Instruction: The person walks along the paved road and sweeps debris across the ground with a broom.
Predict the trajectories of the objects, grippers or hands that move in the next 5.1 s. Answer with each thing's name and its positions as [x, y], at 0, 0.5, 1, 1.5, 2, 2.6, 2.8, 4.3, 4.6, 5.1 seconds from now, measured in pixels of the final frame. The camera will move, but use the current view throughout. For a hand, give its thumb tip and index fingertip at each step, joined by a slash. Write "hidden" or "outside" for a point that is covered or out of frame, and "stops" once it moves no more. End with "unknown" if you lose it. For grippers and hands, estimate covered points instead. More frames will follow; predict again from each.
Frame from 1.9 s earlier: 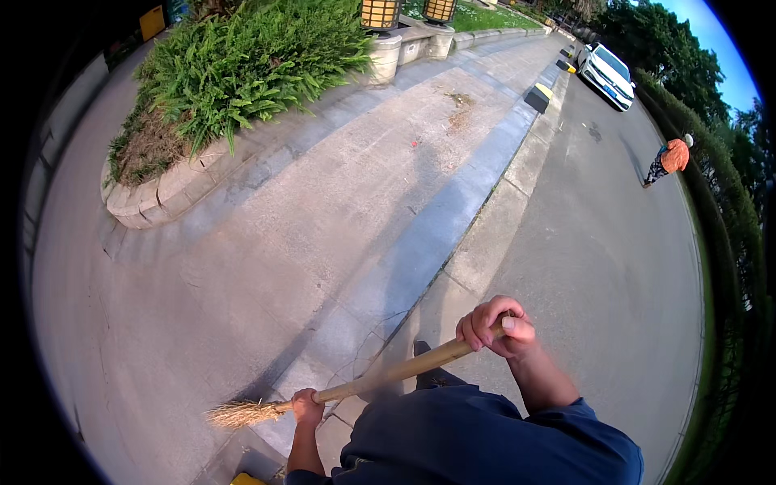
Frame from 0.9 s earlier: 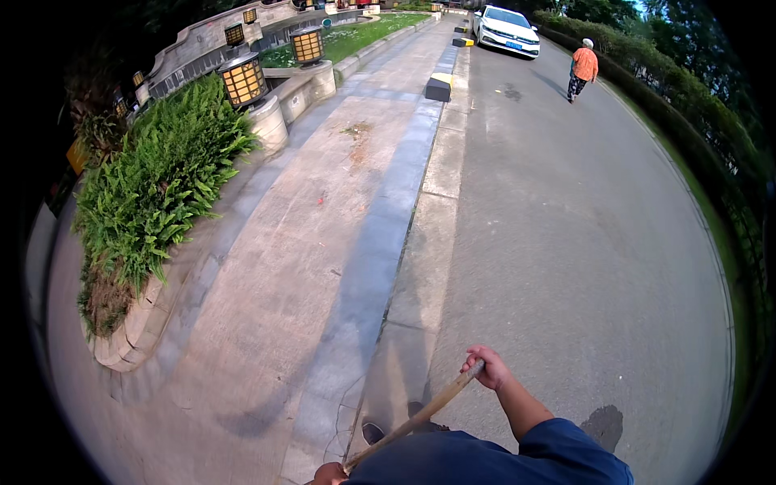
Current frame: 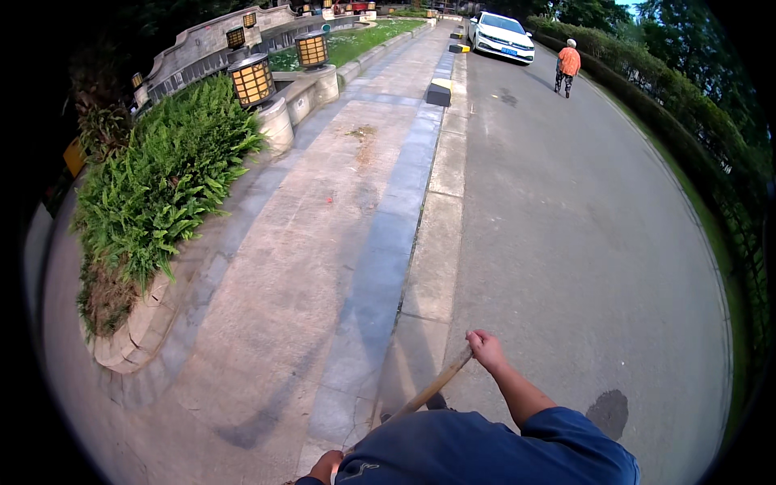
bamboo straw broom: [400, 415] [354, 460] [367, 454] [366, 451] [367, 447] [354, 465] [357, 464] [465, 294] [432, 312] [386, 369]
left hand: [349, 463]/[345, 461] [360, 470]/[356, 466] [371, 465]/[371, 457] [374, 461]/[373, 455] [375, 460]/[373, 455] [366, 481]/[363, 479] [361, 483]/[357, 477] [488, 316]/[492, 314] [454, 337]/[457, 333] [418, 376]/[417, 374]
right hand: [469, 333]/[469, 337] [458, 318]/[461, 325] [453, 300]/[458, 301] [437, 295]/[443, 287] [425, 288]/[432, 293] [417, 305]/[424, 317] [441, 307]/[446, 321] [689, 366]/[676, 366] [673, 327]/[661, 335] [614, 281]/[607, 289]

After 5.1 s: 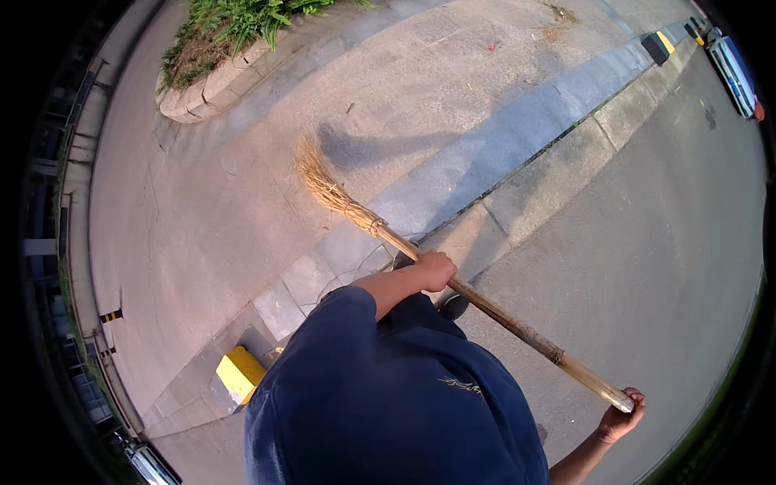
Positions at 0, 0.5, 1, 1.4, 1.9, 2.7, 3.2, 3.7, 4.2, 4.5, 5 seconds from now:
bamboo straw broom: [420, 257] [401, 281] [400, 256] [558, 260] [531, 186] [477, 160] [628, 172] [574, 111] [544, 101] [597, 94] [623, 81]
left hand: [442, 282]/[444, 279] [424, 299]/[425, 296] [403, 272]/[406, 268] [548, 289]/[551, 290] [523, 225]/[525, 225] [463, 191]/[462, 190] [623, 207]/[625, 205] [567, 153]/[568, 151] [541, 136]/[536, 137] [588, 129]/[586, 128] [595, 114]/[591, 112]
right hand: [643, 402]/[633, 400] [634, 377]/[624, 380] [591, 396]/[582, 393] outside [648, 421]/[637, 420] [655, 271]/[646, 274] [694, 383]/[688, 379] [728, 251]/[717, 256] [708, 196]/[701, 200] [737, 205]/[730, 208] [728, 160]/[727, 163]

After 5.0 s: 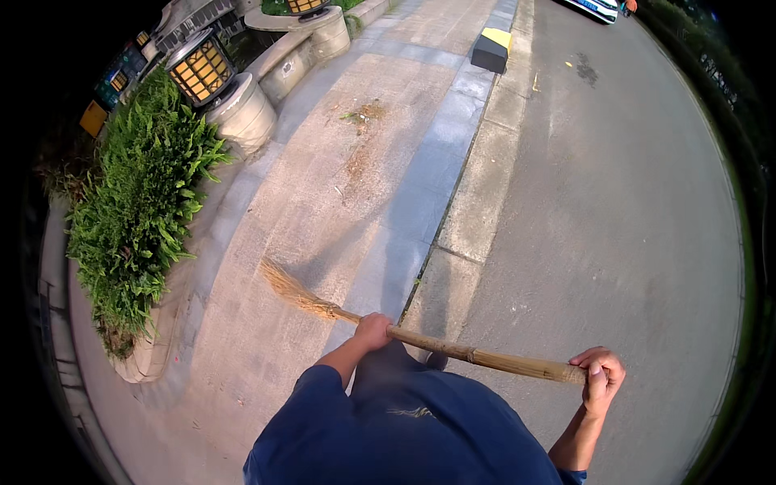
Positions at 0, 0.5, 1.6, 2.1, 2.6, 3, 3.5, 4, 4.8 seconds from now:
bamboo straw broom: [376, 326] [385, 270] [437, 153] [440, 113] [451, 102] [469, 101] [529, 100] [498, 95] [452, 69]
pile of dry leaves and dirt: [363, 118] [363, 118] [363, 118] [363, 118] [363, 118] [363, 118] [363, 118] [363, 118] [375, 53]
left hand: [392, 334]/[388, 330] [396, 298]/[392, 296] [423, 184]/[418, 185] [448, 135]/[446, 136] [455, 121]/[454, 121] [475, 119]/[473, 120] [545, 113]/[547, 114] [514, 121]/[514, 121] [469, 95]/[468, 95]
right hand: [593, 363]/[590, 367] [600, 231]/[597, 242] [574, 125]/[570, 130] [603, 133]/[598, 136] [602, 129]/[597, 132] [615, 133]/[610, 137] [685, 159]/[677, 159] [652, 89]/[649, 97] [576, 24]/[576, 31]

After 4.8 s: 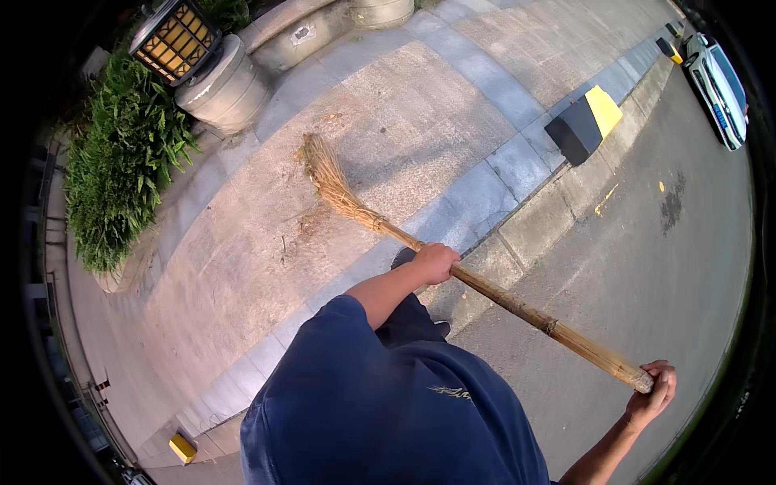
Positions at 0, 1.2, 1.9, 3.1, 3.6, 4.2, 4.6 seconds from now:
bamboo straw broom: [428, 252] [396, 314] [454, 162] [397, 140] [354, 192] [275, 183] [276, 234]
pile of dry leaves and dirt: [310, 167] [238, 268] [237, 246] stops
curled brown leaf: hidden [237, 169] [237, 169] [237, 169] [237, 169] [237, 169] [212, 191]
left hand: [450, 272]/[450, 267] [420, 320]/[419, 316] [470, 184]/[474, 186] [422, 161]/[423, 160] [386, 204]/[389, 202] [318, 198]/[322, 197] [312, 244]/[315, 241]
right hand: [665, 374]/[653, 377] [644, 343]/[634, 347] [651, 380]/[638, 374] [659, 222]/[647, 225] [605, 212]/[590, 212] [439, 246]/[435, 240] [477, 272]/[465, 269]

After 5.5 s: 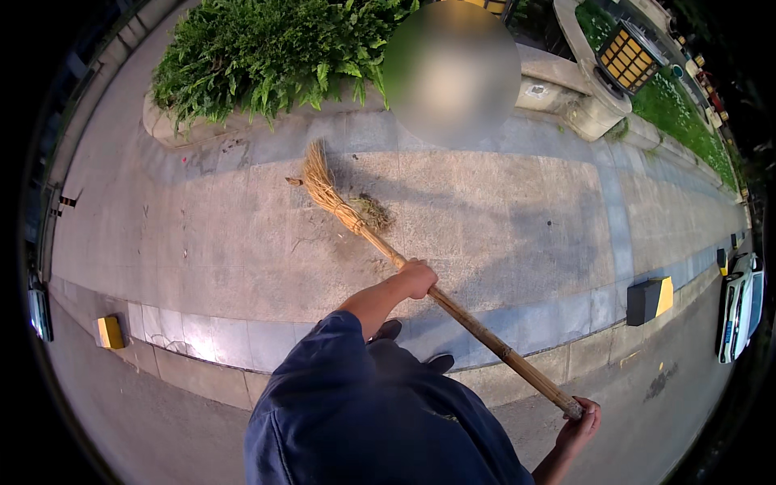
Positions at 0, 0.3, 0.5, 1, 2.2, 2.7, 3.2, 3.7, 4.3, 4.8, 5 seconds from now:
bamboo straw broom: [412, 272] [423, 288] [437, 271] [375, 255] [449, 411] [262, 345] [338, 415] [364, 457] [274, 404] outside [316, 471]
pile of dry leaves and dirt: [370, 215] [370, 215] [370, 215] [370, 215] [370, 215] [180, 255] [199, 210] stops
curled brown leaf: [293, 181] [269, 191] [269, 191] [269, 191] [269, 191] hidden hidden hidden hidden hidden hidden
left hand: [423, 290]/[426, 289] [438, 308]/[440, 307] [443, 292]/[446, 291] [381, 274]/[387, 272] [449, 438]/[455, 435] [293, 358]/[294, 354] [350, 432]/[353, 429] [370, 464]/[374, 465] [290, 406]/[292, 403] outside [318, 484]/[321, 483]
right hand: [594, 408]/[582, 403] [590, 444]/[579, 440] [558, 464]/[546, 457] [493, 432]/[485, 425] outside outside outside unknown

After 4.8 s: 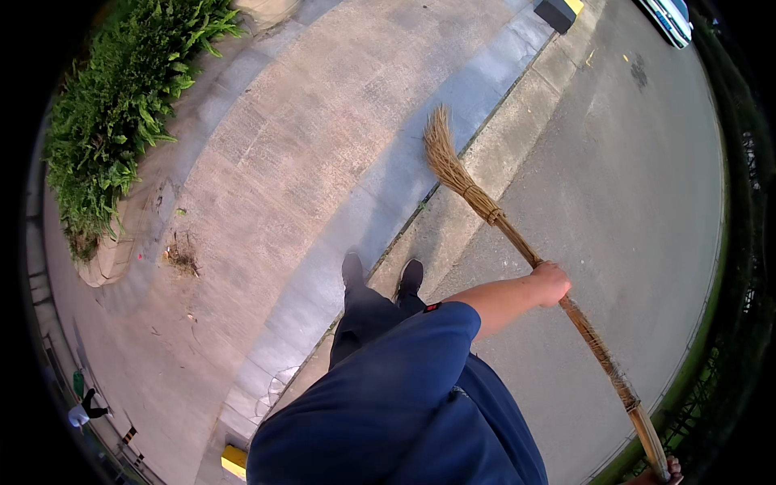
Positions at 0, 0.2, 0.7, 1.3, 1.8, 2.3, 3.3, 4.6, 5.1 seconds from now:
bamboo straw broom: [537, 264] [465, 293] [393, 262] [361, 255] [364, 252] [262, 292] [344, 171] [209, 184] [151, 246]
pile of dry leaves and dirt: [181, 256] [181, 256] [181, 256] [181, 256] [181, 256] [146, 270] [176, 264] [176, 264] [117, 277]
left hand: [549, 301]/[553, 298] [485, 317]/[486, 314] [421, 276]/[421, 272] [391, 263]/[394, 259] [404, 256]/[405, 254] [300, 293]/[303, 287] [380, 194]/[382, 192] [246, 189]/[248, 188] [194, 239]/[192, 237]
right hand: [681, 477]/[670, 479] [690, 425]/[680, 429] [657, 337]/[647, 340] [649, 348]/[636, 350] [667, 278]/[656, 279] [530, 260]/[518, 267] [654, 335]/[640, 327] [497, 235]/[477, 236] [142, 191]/[164, 195]

